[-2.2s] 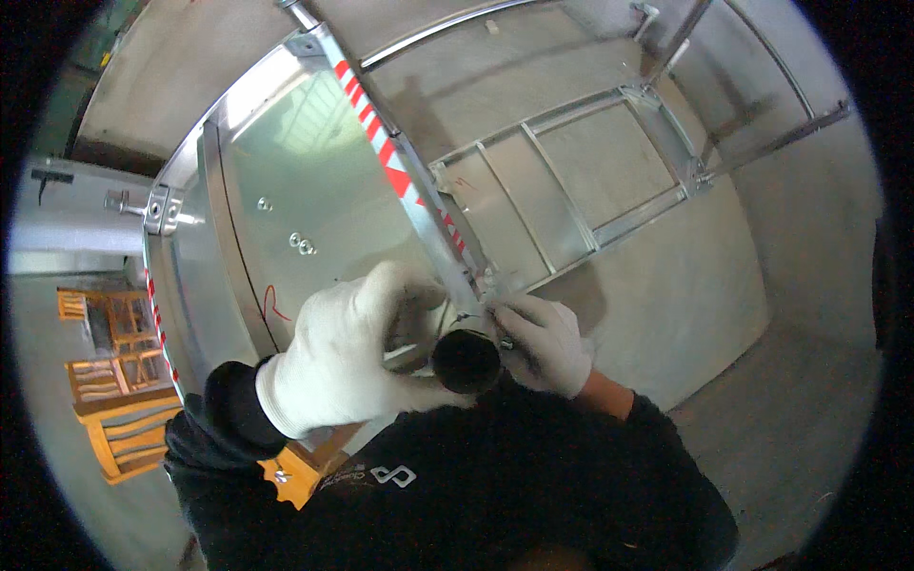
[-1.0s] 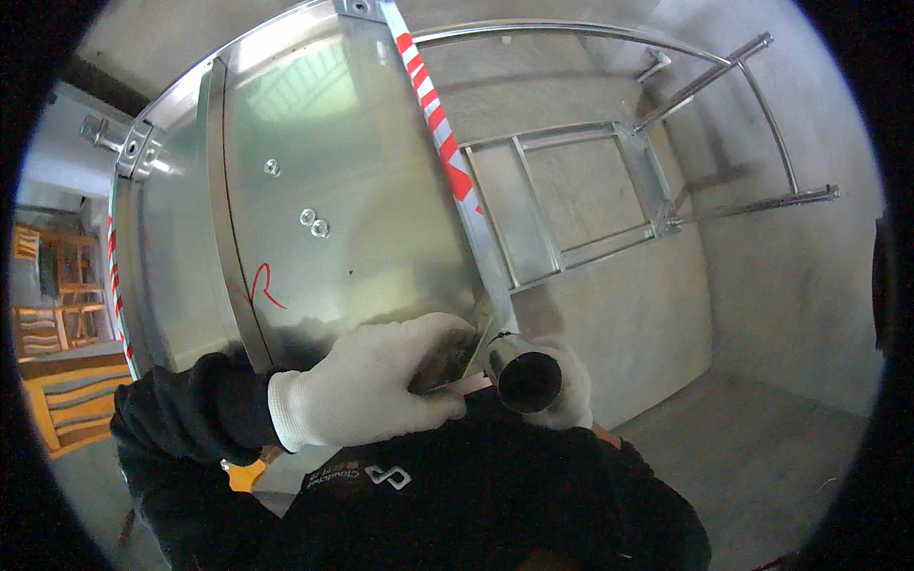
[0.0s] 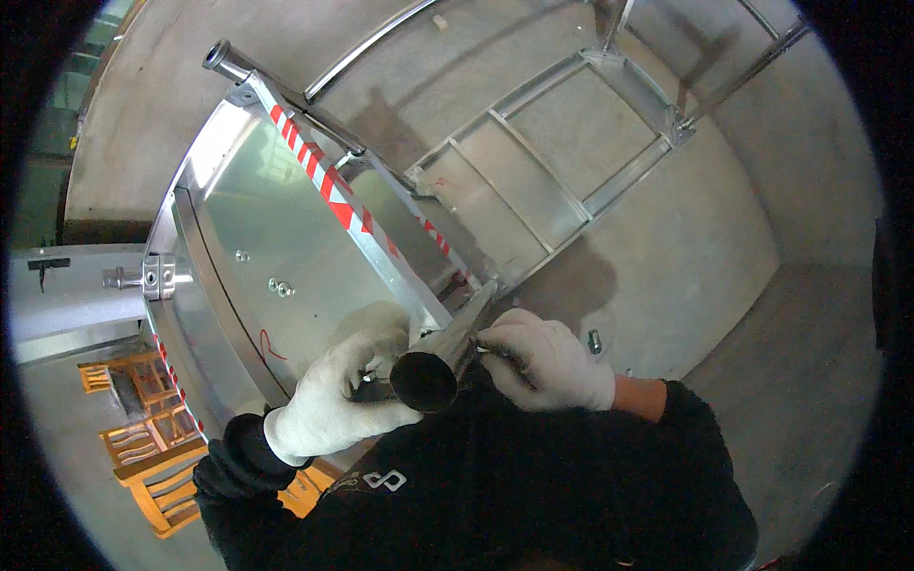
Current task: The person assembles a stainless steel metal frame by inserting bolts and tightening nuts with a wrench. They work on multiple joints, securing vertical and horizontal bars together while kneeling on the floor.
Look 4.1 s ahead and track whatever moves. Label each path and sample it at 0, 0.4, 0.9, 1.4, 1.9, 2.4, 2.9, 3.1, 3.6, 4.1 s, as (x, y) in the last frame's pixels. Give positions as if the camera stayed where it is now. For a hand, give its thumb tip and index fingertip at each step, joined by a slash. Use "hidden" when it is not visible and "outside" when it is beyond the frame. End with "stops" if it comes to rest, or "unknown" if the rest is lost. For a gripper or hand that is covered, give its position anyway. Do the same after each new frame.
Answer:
left hand: (413, 427)/(399, 348) (415, 429)/(395, 346) (418, 435)/(397, 345) (420, 434)/(402, 349) (425, 430)/(406, 348) (416, 410)/(410, 353) (396, 388)/(412, 343) (405, 390)/(423, 346) (421, 402)/(436, 344) (433, 389)/(444, 342)
right hand: (483, 368)/(477, 339) (478, 364)/(474, 338) (488, 370)/(480, 348) (483, 364)/(478, 343) (486, 372)/(481, 353) (484, 357)/(479, 340) (490, 369)/(489, 355) (492, 361)/(492, 346) (511, 344)/(514, 332) (551, 330)/(545, 311)

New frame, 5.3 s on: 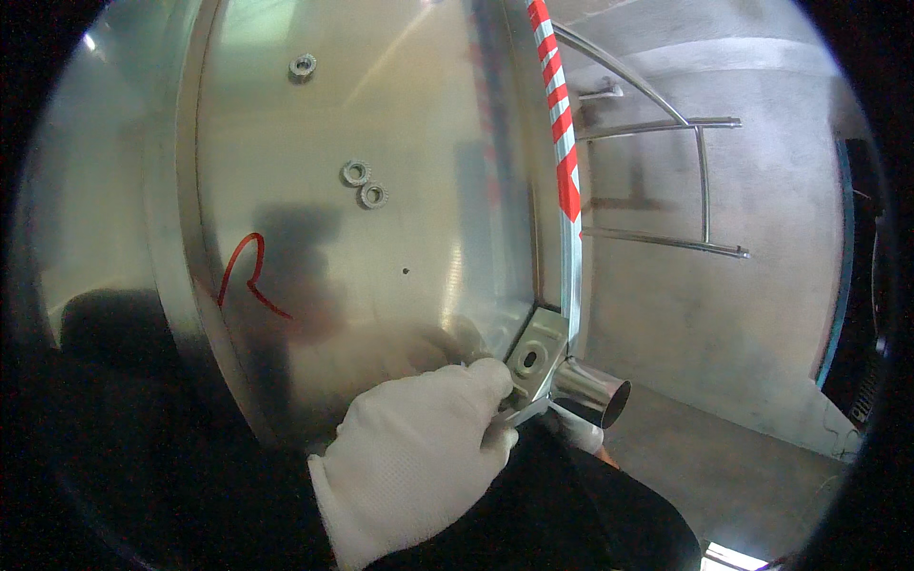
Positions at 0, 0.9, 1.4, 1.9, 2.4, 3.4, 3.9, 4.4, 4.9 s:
metal hex key: hidden hidden (520, 356) (508, 355) (510, 363) (503, 370) (503, 374) (503, 377) (498, 360)
steel bolt: hidden hidden (506, 355) (503, 349) (507, 357) (489, 358) (490, 364) (492, 358) (487, 355)
left hand: (507, 431)/(493, 398) (490, 432)/(466, 400) (483, 402)/(476, 353) (480, 397)/(481, 339) (475, 395)/(474, 341) (480, 408)/(456, 349) (472, 414)/(434, 356) (491, 403)/(445, 347) (503, 404)/(464, 353)
right hand: (529, 415)/(540, 378) (507, 379)/(522, 368) (514, 370)/(516, 344) (500, 368)/(507, 335) (497, 377)/(521, 355) (485, 376)/(496, 358) (484, 379)/(497, 365) (487, 375)/(498, 368) (491, 372)/(490, 363)

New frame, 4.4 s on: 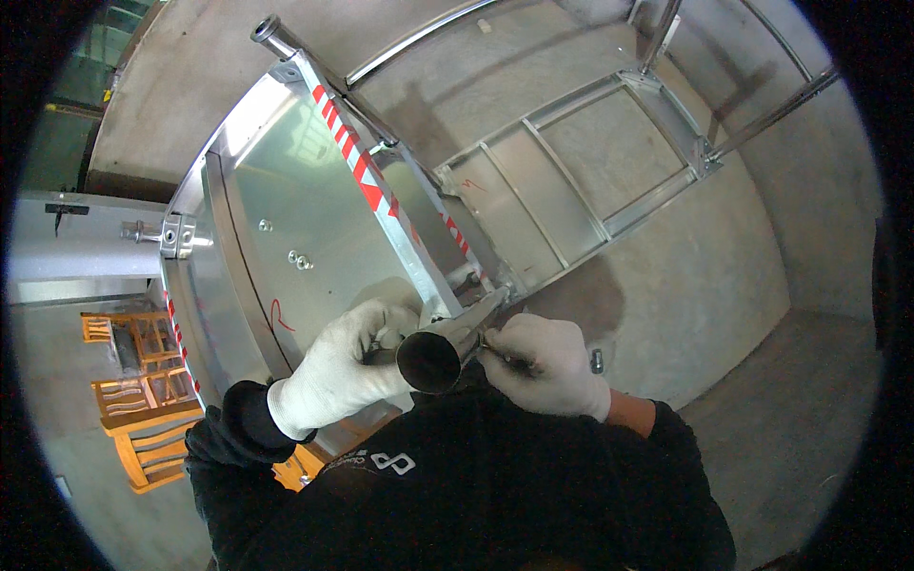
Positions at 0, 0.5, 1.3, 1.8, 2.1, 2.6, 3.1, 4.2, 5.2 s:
metal hex key: (506, 357) (497, 340) (510, 339) (502, 348) (499, 356) (498, 350) (501, 335) (521, 341) (517, 344)
left hand: (428, 378)/(406, 337) (428, 377)/(412, 339) (418, 375)/(428, 334) (404, 379)/(411, 333) (404, 382)/(412, 334) (402, 382)/(411, 335) (413, 380)/(425, 336) (419, 382)/(431, 345) (418, 401)/(430, 330)
right hand: (484, 357)/(487, 348) (483, 353)/(492, 345) (489, 351)/(497, 343) (485, 355)/(496, 345) (483, 360)/(492, 347) (486, 359)/(487, 343) (490, 354)/(497, 341) stops

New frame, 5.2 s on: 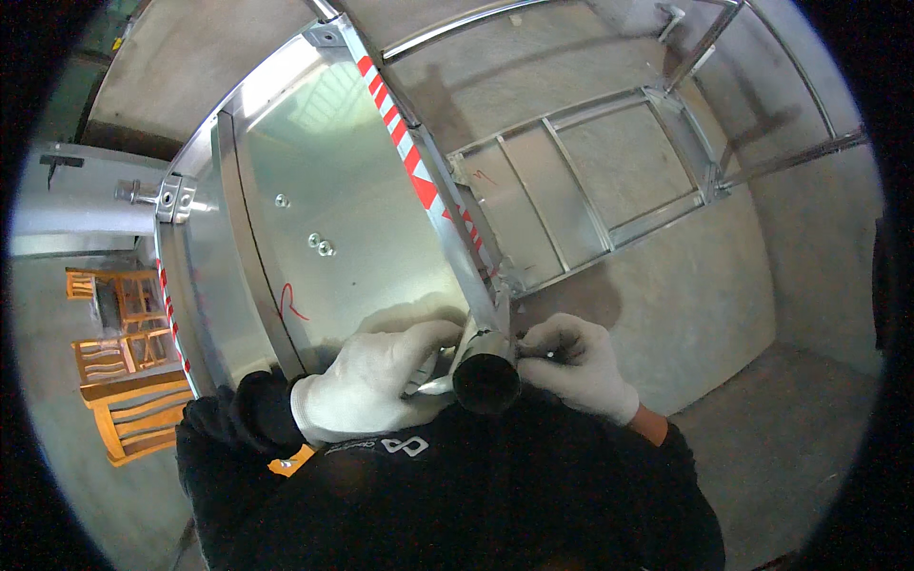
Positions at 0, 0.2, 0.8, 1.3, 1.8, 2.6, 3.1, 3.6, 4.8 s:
metal hex key: (538, 354) (545, 353) (578, 359) hidden hidden hidden hidden hidden hidden
left hand: (437, 404)/(458, 334) (446, 397)/(466, 335) (457, 408)/(471, 351) (470, 395)/(472, 334) (476, 390)/(478, 337) (487, 387)/(475, 345) (485, 383)/(478, 345) (485, 383)/(481, 344) (493, 385)/(491, 341)
right hand: (516, 370)/(522, 352) (522, 372)/(528, 353) (547, 385)/(548, 358) (564, 388)/(547, 358) (574, 380)/(564, 363) (585, 384)/(574, 355) (587, 387)/(593, 363) (578, 371)/(579, 365) (584, 362)/(578, 330)

